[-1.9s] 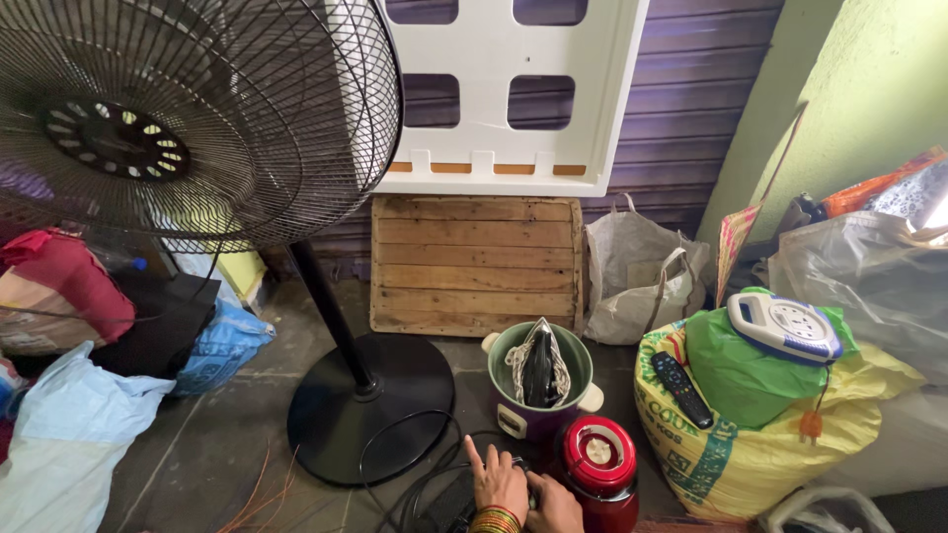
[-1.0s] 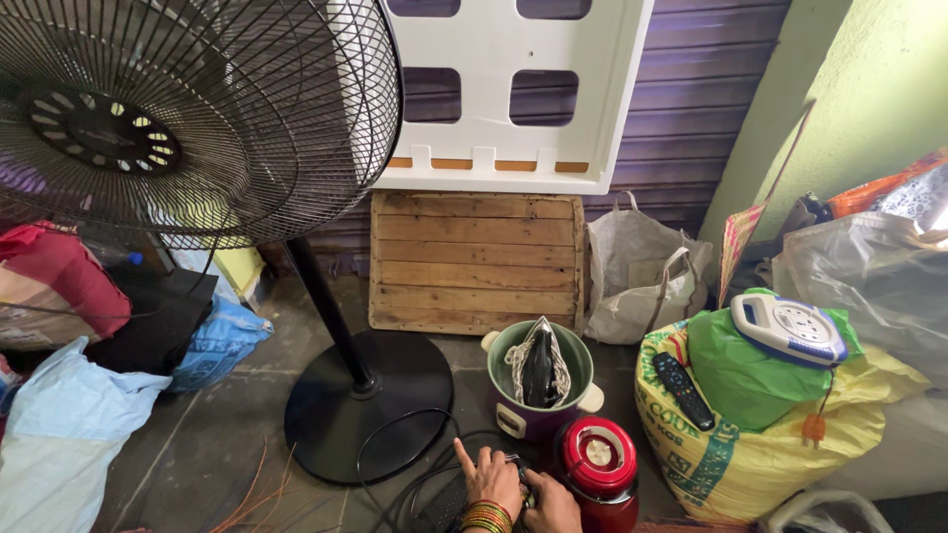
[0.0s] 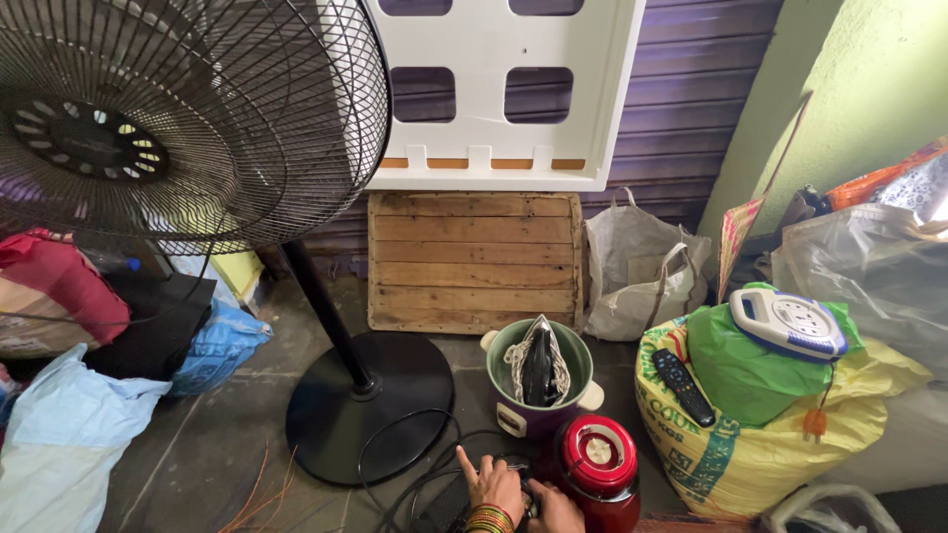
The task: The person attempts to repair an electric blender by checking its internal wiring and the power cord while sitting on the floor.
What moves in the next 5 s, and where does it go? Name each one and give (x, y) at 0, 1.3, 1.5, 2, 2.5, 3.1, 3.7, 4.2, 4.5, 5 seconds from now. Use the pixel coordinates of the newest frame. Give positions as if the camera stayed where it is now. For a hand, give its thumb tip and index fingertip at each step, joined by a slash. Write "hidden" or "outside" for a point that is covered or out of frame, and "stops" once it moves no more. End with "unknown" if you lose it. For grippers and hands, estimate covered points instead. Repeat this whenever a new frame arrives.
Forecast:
left hand: (513, 483)/(509, 484) (516, 487)/(511, 488) (516, 487)/(511, 489) (517, 486)/(513, 488) (518, 497)/(512, 497) (520, 491)/(516, 498) (520, 498)/(515, 500) stops
right hand: (531, 523)/(527, 473) (518, 515)/(527, 479) (526, 523)/(528, 477) (519, 523)/(528, 475) (525, 527)/(528, 476) (518, 520)/(531, 475) (519, 520)/(528, 480) (515, 506)/(522, 477) (522, 520)/(528, 485) (518, 515)/(529, 481)

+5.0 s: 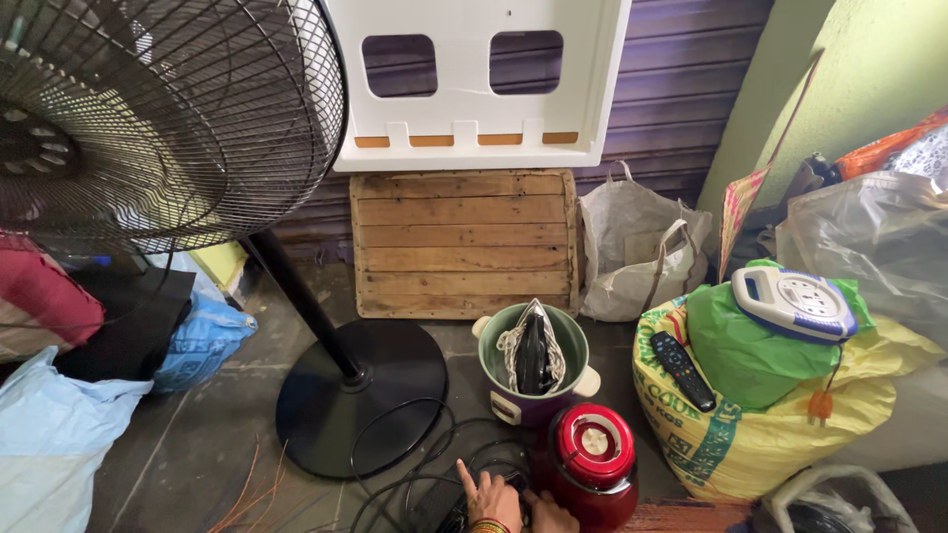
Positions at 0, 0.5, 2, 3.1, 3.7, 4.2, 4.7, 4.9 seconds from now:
black blender power cord: (406, 492) (406, 492) (406, 492) (406, 492) (489, 481) (491, 470) (522, 488) (524, 484)
dark multicolored cloth: hidden (522, 493) (509, 507) outside outside outside outside outside
left hand: (513, 503)/(505, 500) (510, 496)/(505, 498) (506, 502)/(503, 499) (463, 511)/(439, 507) (434, 472)/(420, 471) (455, 474)/(451, 458) (491, 460)/(500, 442) (506, 435)/(502, 411)
right hand: (510, 516)/(522, 479) (513, 515)/(519, 480) outside/(524, 489) (586, 495)/(594, 457) (603, 517)/(609, 464) (615, 504)/(640, 470) outside/(658, 529) outside

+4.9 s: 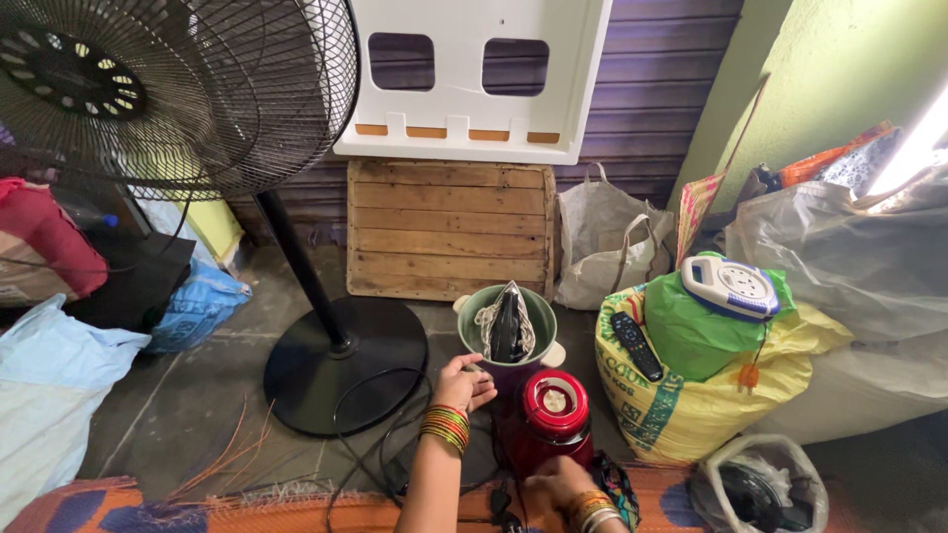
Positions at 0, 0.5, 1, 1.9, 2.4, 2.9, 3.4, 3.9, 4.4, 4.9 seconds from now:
black blender power cord: (498, 429) (491, 415) (560, 388) (526, 301) (640, 311) (632, 298) (551, 279) (540, 306) (493, 268) (469, 212)
left hand: (483, 373)/(482, 355) (489, 355)/(474, 343) (536, 423)/(532, 429) (527, 330)/(536, 305) (522, 387)/(518, 390) (464, 344)/(468, 358) (431, 316)/(447, 322) (395, 309)/(411, 313) (314, 316)/(331, 317) (333, 319)/(349, 322)
right hand: (527, 482)/(536, 478) (496, 440)/(490, 449) (615, 345)/(603, 342) (488, 425)/(486, 421) (678, 302)/(658, 298) (742, 306)/(705, 296) (642, 346)/(614, 364) (668, 396)/(691, 410) (635, 342)/(638, 349) (553, 300)/(563, 301)

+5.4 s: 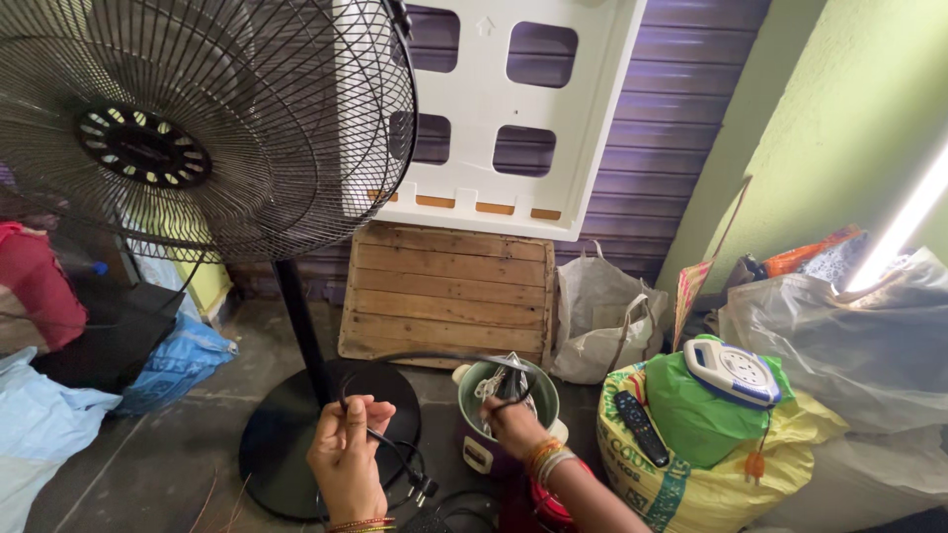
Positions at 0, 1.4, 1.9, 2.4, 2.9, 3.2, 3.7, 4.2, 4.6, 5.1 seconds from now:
black blender power cord: (444, 355) (473, 432) (476, 432) (482, 430) (489, 408) (491, 406) (509, 406) (522, 397) (515, 407) (510, 419)
left hand: (355, 401)/(368, 403) (380, 400)/(393, 398) (387, 396)/(399, 394) (389, 391)/(401, 392) (379, 391)/(392, 391) (383, 392)/(393, 391) (411, 389)/(416, 389) (423, 390)/(430, 391) (411, 394)/(415, 395) (391, 394)/(395, 394)
right hand: (486, 415)/(487, 416) outside/(461, 521) outside outside outside/(521, 523) outside/(570, 520) (598, 532)/outside (597, 515)/(595, 517) (603, 509)/(599, 513) (608, 494)/(611, 525)

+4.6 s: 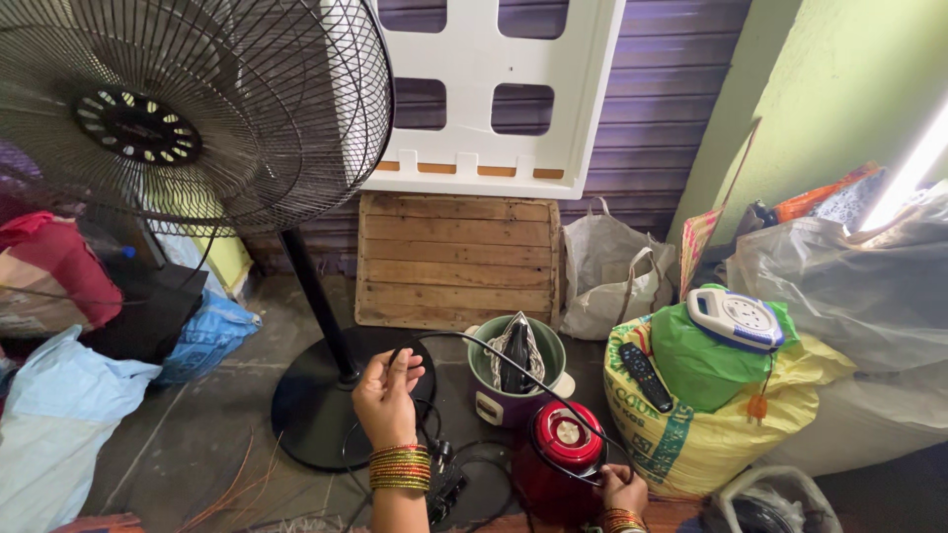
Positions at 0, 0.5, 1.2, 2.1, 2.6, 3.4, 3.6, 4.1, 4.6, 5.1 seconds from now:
black blender power cord: (511, 363) (506, 374) (509, 366) (505, 373) (495, 378) (491, 382) (490, 383) (483, 386) (472, 394) (465, 410)
left hand: (404, 351)/(409, 352) (385, 352)/(390, 352) (395, 354)/(400, 353) (389, 377)/(391, 360) (384, 379)/(389, 364) (378, 381)/(383, 369) (379, 381)/(383, 368) (378, 383)/(382, 370) (363, 398)/(363, 383) (362, 401)/(363, 387)
right hand: (604, 456)/(601, 461) (609, 443)/(612, 471) (595, 463)/(603, 484) (607, 440)/(609, 443) (603, 438)/(613, 436) (608, 439)/(603, 426) (608, 426)/(600, 415) (572, 423)/(587, 412) (574, 429)/(570, 404) (562, 424)/(542, 406)

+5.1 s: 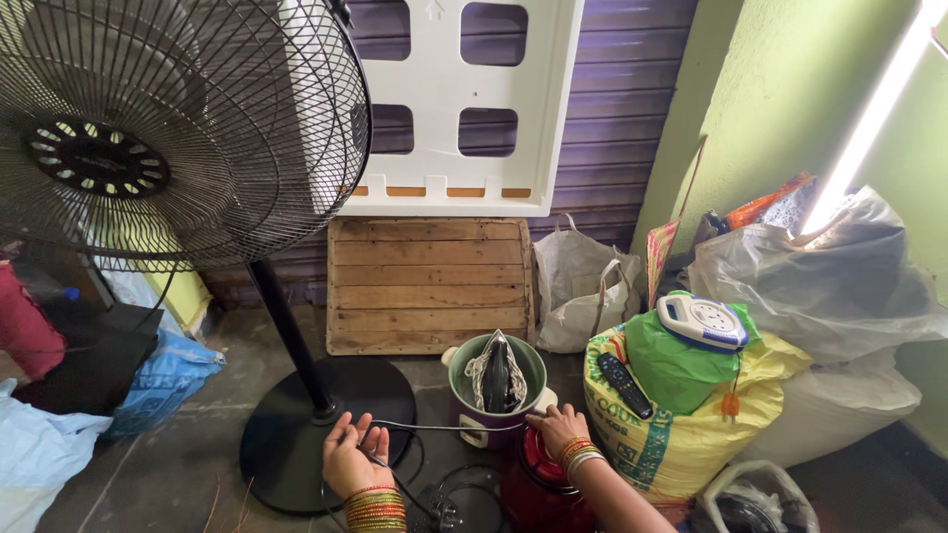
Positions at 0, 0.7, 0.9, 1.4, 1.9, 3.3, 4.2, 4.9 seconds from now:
black blender power cord: (452, 428) (450, 435) (450, 436) (459, 439) (460, 448) (487, 449) (502, 448) (518, 443)
left hand: (346, 428)/(346, 414) (358, 423)/(357, 409) (362, 420)/(362, 407) (392, 403)/(397, 390) (405, 405)/(411, 391) (442, 406)/(450, 397) (459, 409)/(465, 394) (481, 413)/(486, 400)
right hand: (548, 434)/(527, 417) (543, 456)/(519, 426) (535, 452)/(515, 428) (521, 476)/(507, 442) (529, 484)/(507, 454) (522, 481)/(528, 471) (532, 483)/(537, 473) (544, 478)/(552, 467)

